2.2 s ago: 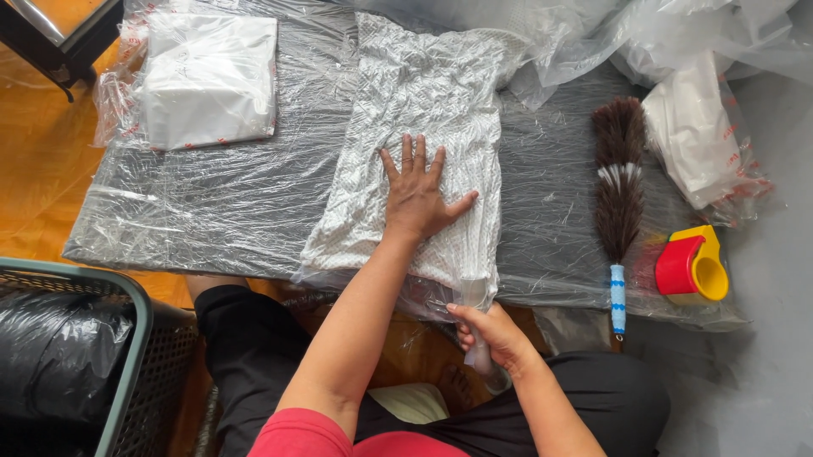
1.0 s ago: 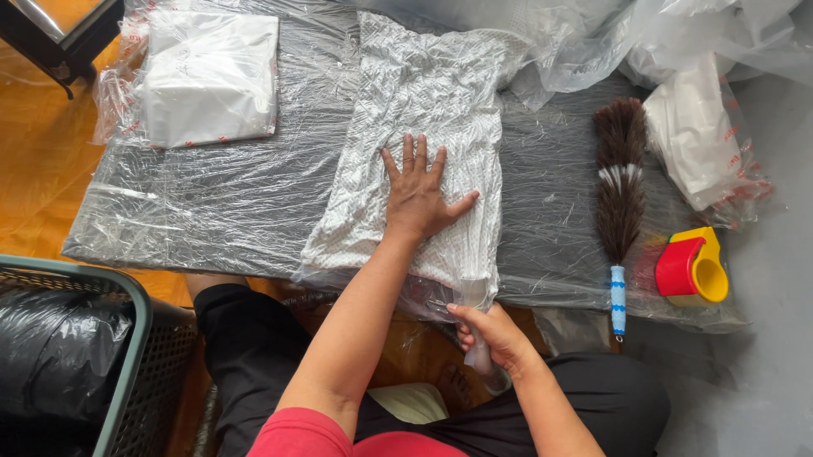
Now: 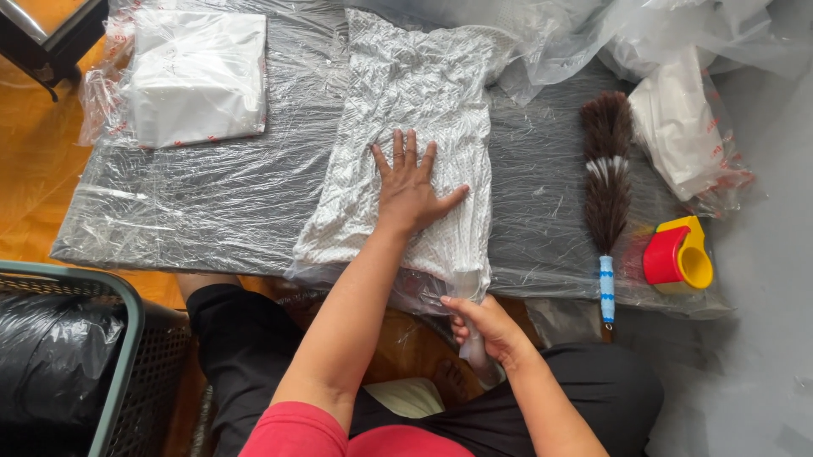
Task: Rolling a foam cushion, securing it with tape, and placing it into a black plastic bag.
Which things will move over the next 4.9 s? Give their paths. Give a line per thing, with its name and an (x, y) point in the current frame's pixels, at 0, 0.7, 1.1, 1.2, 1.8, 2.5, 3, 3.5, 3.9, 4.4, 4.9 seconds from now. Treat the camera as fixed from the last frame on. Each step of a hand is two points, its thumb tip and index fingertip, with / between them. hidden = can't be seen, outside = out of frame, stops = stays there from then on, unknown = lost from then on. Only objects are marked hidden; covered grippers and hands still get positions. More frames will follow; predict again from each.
gray vacuum hose with nozzle: (473, 328) (468, 328) (459, 332) (457, 329) (451, 340) (442, 339) (439, 339) (436, 342) (436, 338) (432, 358) (416, 369)
left hand: (469, 189)/(432, 147) (375, 196)/(338, 169) (401, 270)/(394, 270) (440, 335)/(428, 327) (455, 315)/(463, 355) (454, 330)/(446, 338) (452, 339)/(442, 345) (449, 351)/(437, 355) (450, 359)/(436, 360) (443, 389)/(429, 375) (425, 402)/(421, 386)
right hand: (444, 299)/(454, 311) (440, 291)/(450, 301) (436, 277)/(444, 291) (434, 276)/(442, 292) (438, 295)/(436, 308) (437, 259)/(442, 274) (430, 255)/(437, 264) (427, 258)/(433, 266) (427, 256)/(432, 264) (441, 256)/(446, 261) (466, 248)/(469, 252)

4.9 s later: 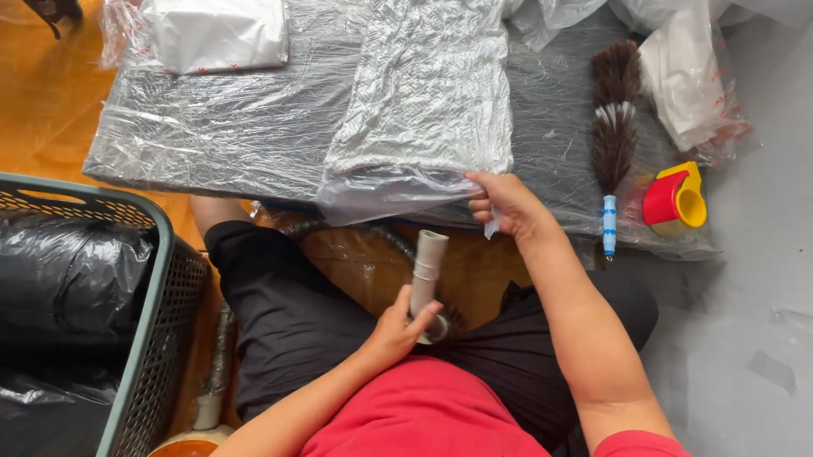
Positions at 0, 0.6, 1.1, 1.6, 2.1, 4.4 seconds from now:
white foam cushion in clear plastic bag: (427, 81) (424, 90) (424, 87) (422, 97) (408, 98) (417, 149)
gray vacuum hose with nozzle: (423, 286) (383, 292) (437, 242) (452, 243) hidden hidden
left hand: (431, 312)/(427, 303) (374, 270)/(375, 285) (418, 225)/(423, 230) (438, 228)/(443, 230) (265, 349)/(276, 344) outside
right hand: (471, 178)/(474, 183) (477, 208)/(488, 216) (484, 206)/(494, 216) (484, 207)/(491, 219) (482, 210)/(495, 219) (488, 193)/(513, 192)

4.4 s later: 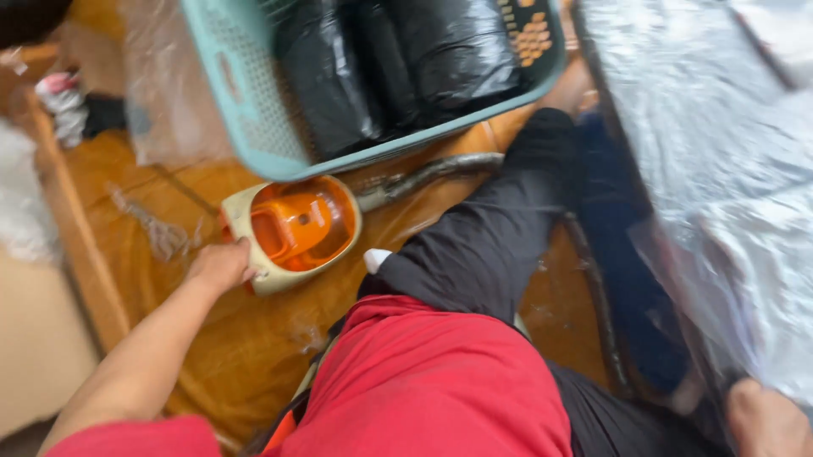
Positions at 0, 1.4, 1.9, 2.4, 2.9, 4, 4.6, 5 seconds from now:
white foam cushion in clear plastic bag: (762, 286) outside outside outside outside outside outside outside
left hand: (253, 272)/(239, 250) outside (784, 442)/outside outside/(803, 274) outside (777, 399)/outside (678, 313)/(651, 307) (751, 235)/(686, 265)
right hand: (757, 396)/(764, 422) (745, 386)/(745, 391) (681, 331)/(681, 338) (647, 340)/(643, 351) (750, 395)/(721, 401) (694, 401)/(680, 408) (709, 386)/(685, 387) (780, 417)/(738, 428)

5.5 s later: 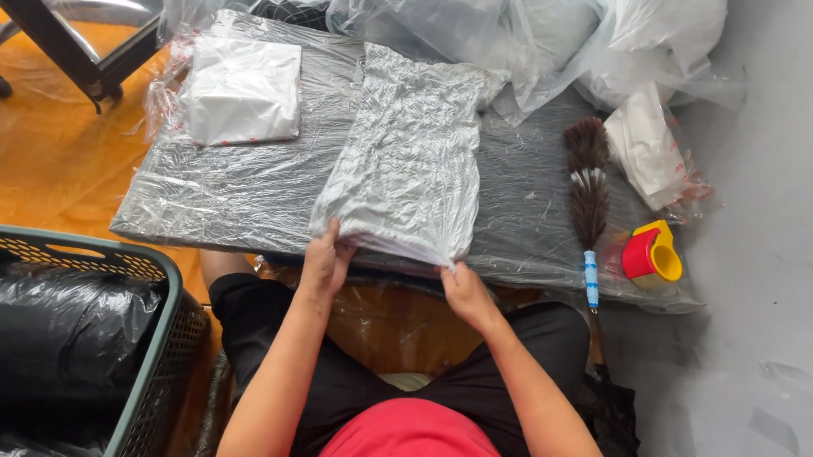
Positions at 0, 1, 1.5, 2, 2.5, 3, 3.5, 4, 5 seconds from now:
white foam cushion in clear plastic bag: (409, 155) (417, 164) (416, 165) (413, 166) (418, 163) (432, 163) (434, 167) (434, 168) (426, 167)
left hand: (335, 219)/(340, 218) (450, 272)/(445, 281) (446, 265)/(442, 276) (457, 288)/(455, 286) (456, 285)/(451, 287) (444, 285)/(451, 290) stops
right hand: (444, 274)/(447, 285) (445, 282)/(462, 283) (456, 286)/(449, 283) (452, 293)/(453, 295) (445, 312)/(454, 288) (469, 324)/(475, 304) (583, 312)/(588, 302) outside outside

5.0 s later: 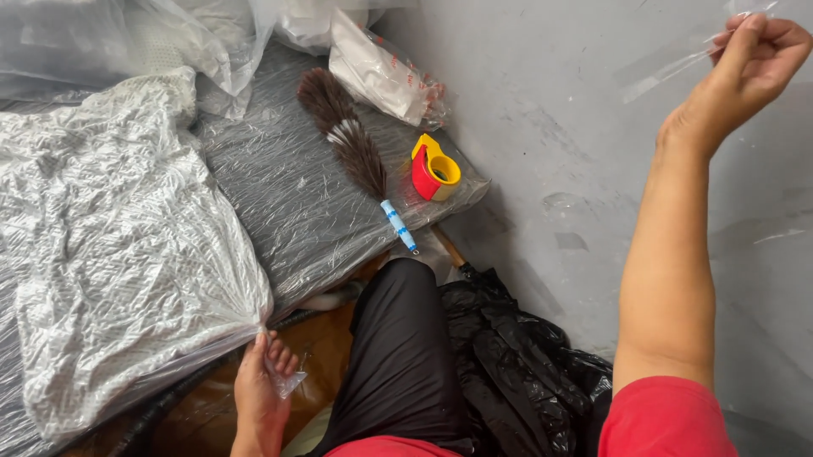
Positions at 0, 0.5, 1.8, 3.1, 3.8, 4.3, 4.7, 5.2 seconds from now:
white foam cushion in clear plastic bag: (127, 241) (125, 264) (120, 277) (126, 278) stops
strip of clear tape: (686, 61) (388, 287) (319, 309) (300, 319) (297, 322) (302, 319) (304, 316) (299, 321)
left hand: (259, 338)/(271, 334) (262, 328)/(275, 323) (251, 329)/(265, 336) (250, 341)/(249, 341) (251, 341)/(256, 342) (252, 340)/(262, 340) (256, 340)/(255, 339) (265, 339)/(266, 340)
right hand: (752, 25)/(754, 28) (376, 260)/(361, 260) (288, 320)/(300, 324) (295, 319)/(295, 323) (295, 322)/(291, 323) (298, 319)/(293, 321) stops

